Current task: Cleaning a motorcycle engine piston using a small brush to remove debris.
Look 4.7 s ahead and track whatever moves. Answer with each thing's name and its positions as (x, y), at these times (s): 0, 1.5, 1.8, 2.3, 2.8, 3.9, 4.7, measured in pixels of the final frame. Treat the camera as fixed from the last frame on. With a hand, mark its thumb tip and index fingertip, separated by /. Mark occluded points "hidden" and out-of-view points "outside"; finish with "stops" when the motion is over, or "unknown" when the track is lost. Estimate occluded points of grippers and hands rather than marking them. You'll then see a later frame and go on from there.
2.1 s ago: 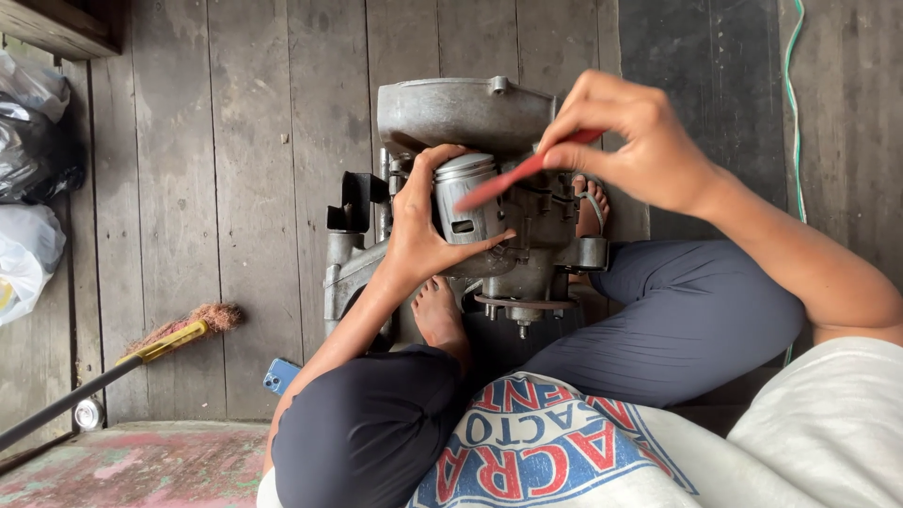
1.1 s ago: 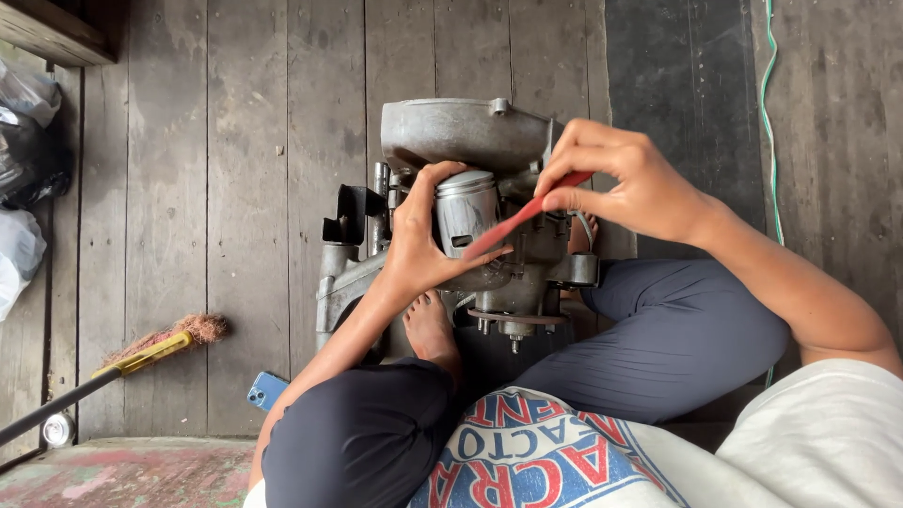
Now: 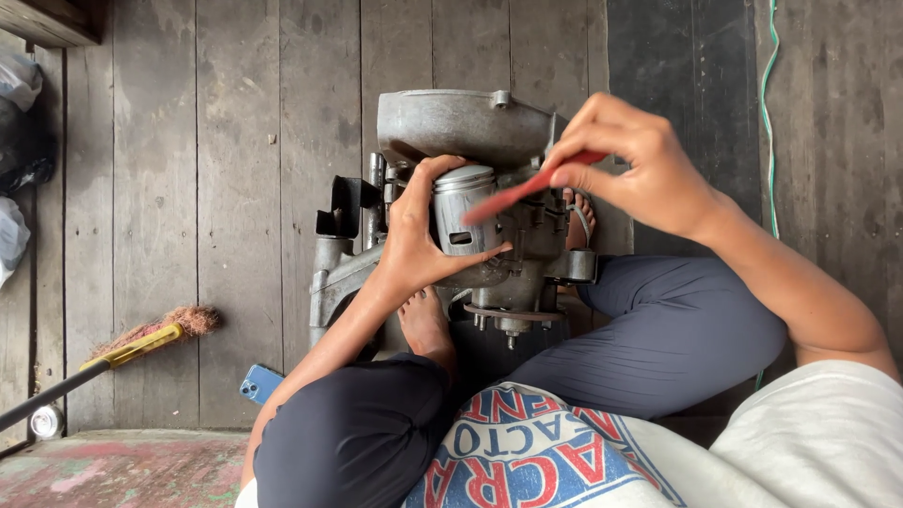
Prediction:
small red brush: (536, 183) (537, 176) (544, 167) (541, 172) (532, 202) (539, 216) (538, 207)
right hand: (553, 183)/(548, 173) (553, 179)/(549, 169) (560, 171)/(558, 159) (552, 169)/(551, 164) (547, 189)/(545, 181) (549, 207)/(547, 203) (552, 195)/(547, 191)

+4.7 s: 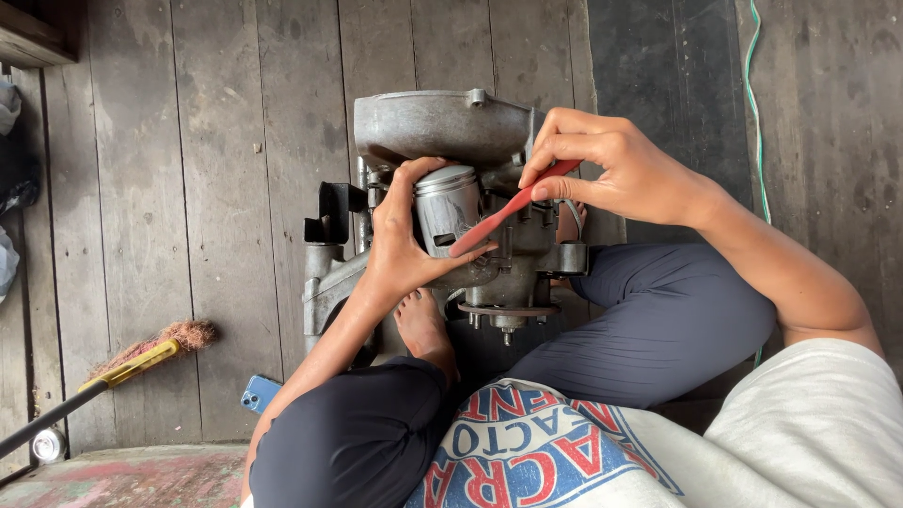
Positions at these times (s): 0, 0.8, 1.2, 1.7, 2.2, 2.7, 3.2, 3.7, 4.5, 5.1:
small red brush: (518, 202) (517, 205) (514, 209) (523, 172) (527, 175) (514, 209) (514, 194) (532, 156) (522, 163) (505, 207)
right hand: (531, 189)/(527, 186) (529, 193)/(527, 188) (533, 202)/(528, 191) (540, 177)/(545, 161) (542, 180)/(548, 164) (526, 195)/(530, 184) (527, 180)/(535, 173) (542, 161)/(547, 151) (531, 159)/(535, 153) (517, 191)/(517, 185)

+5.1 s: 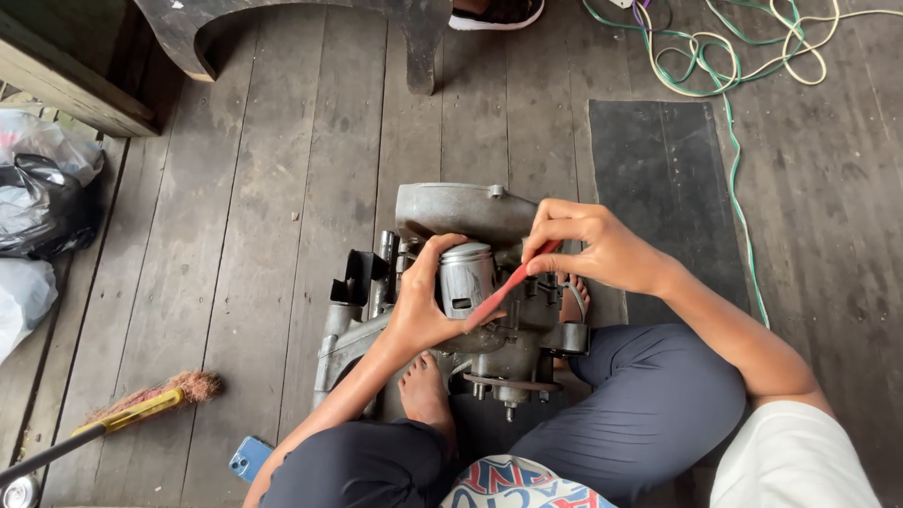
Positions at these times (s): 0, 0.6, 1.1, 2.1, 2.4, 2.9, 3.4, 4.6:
small red brush: (516, 277) (530, 237) (520, 278) (525, 238) (523, 254) (534, 238) (521, 262) (536, 235)
right hand: (528, 264)/(528, 259) (544, 232)/(545, 228) (534, 264)/(538, 261) (534, 238)/(539, 230) (533, 248)/(539, 236) (543, 239)/(550, 229) (536, 251)/(543, 245) (544, 235)/(551, 236)

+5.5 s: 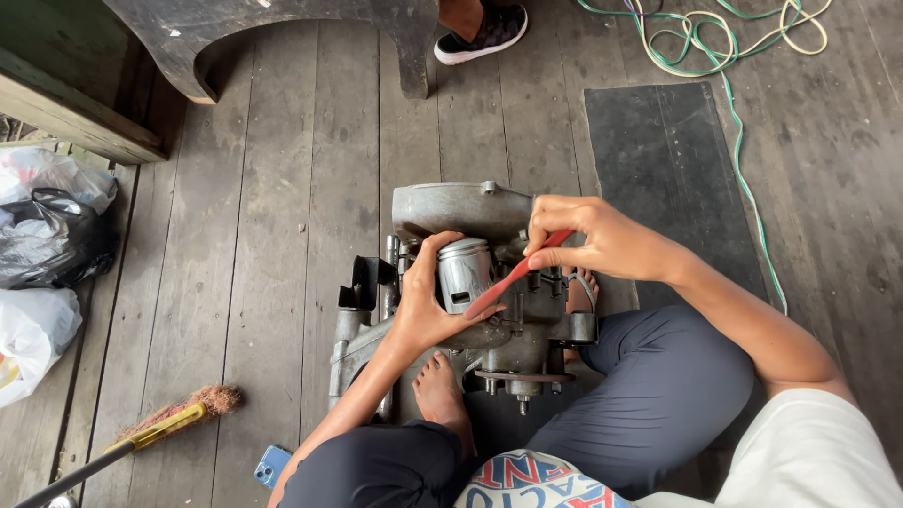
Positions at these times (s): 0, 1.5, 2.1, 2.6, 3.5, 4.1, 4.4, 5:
small red brush: (519, 270) (535, 272) (537, 263) (526, 257) (533, 245) (526, 276) (533, 252) (516, 254)
silver engine piston: (466, 275) (474, 299) stops
left hand: (500, 306)/(461, 236) (506, 335)/(483, 258) (502, 335)/(477, 258) stops

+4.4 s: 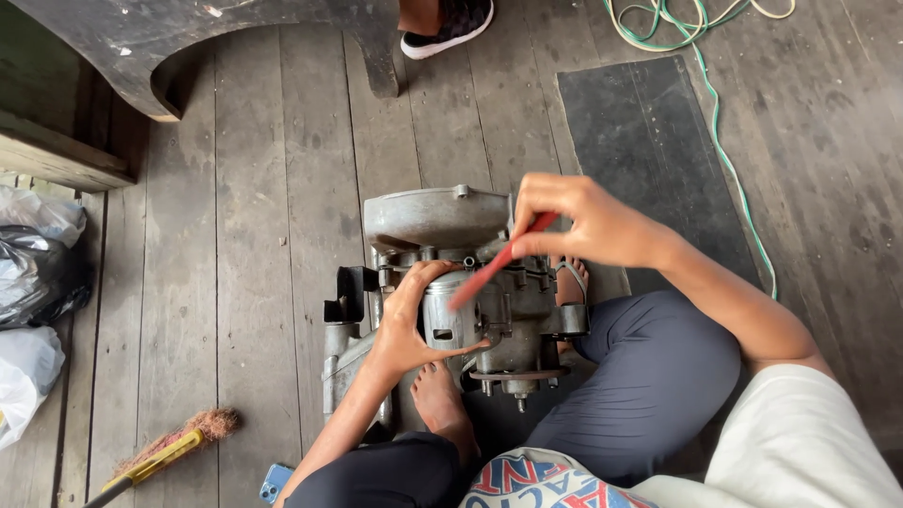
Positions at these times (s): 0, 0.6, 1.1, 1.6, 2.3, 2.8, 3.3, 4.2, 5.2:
small red brush: (504, 257) (488, 260) (494, 269) (491, 300) (499, 292) (503, 264) (497, 267) (494, 287) (495, 290)
right hand: (513, 257)/(520, 246) (498, 254)/(504, 244) (508, 270)/(509, 257) (502, 290)/(506, 276) (509, 282)/(514, 269) (514, 259)/(518, 248) (506, 264)/(510, 255) (502, 280)/(499, 256) (504, 282)/(504, 265)

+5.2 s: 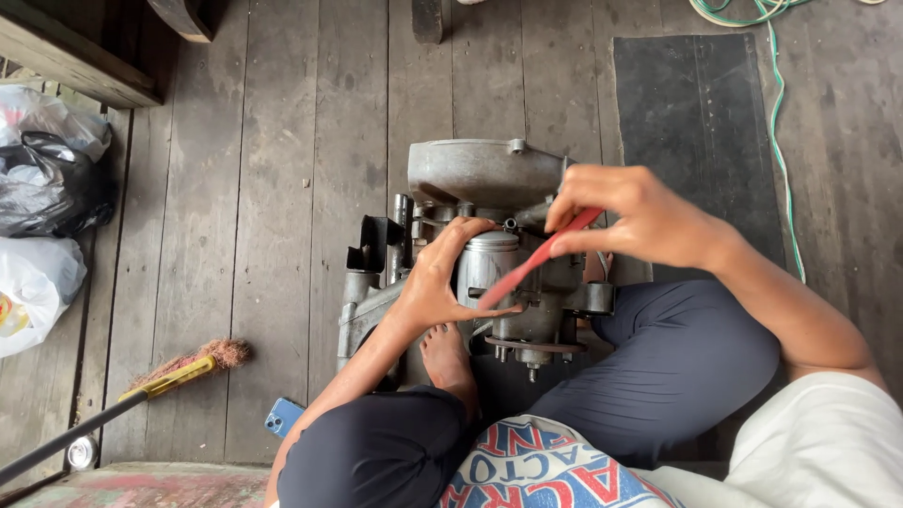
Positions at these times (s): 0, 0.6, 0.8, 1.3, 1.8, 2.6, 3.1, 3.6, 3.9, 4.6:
small red brush: (540, 254) (554, 213) (539, 261) (556, 221) (558, 214) (557, 227) (558, 226) stops
silver engine piston: (488, 271) (488, 271) (487, 270) (488, 272) (487, 264) (484, 256) (484, 258) (489, 250) stops
left hand: (512, 314)/(493, 225) (516, 310)/(493, 226) (512, 310)/(492, 225) (515, 312)/(494, 225) (514, 308)/(493, 219) (517, 292)/(483, 212) (511, 291)/(483, 213) (515, 282)/(482, 209) (506, 282)/(483, 205) (503, 278)/(484, 207)
right hand: (552, 247)/(555, 228) (564, 215)/(566, 202) (555, 247)/(554, 237) (569, 218)/(569, 209) (576, 215)/(576, 198) (575, 229)/(574, 210) (575, 226)/(574, 207) (570, 226)/(569, 205) stops

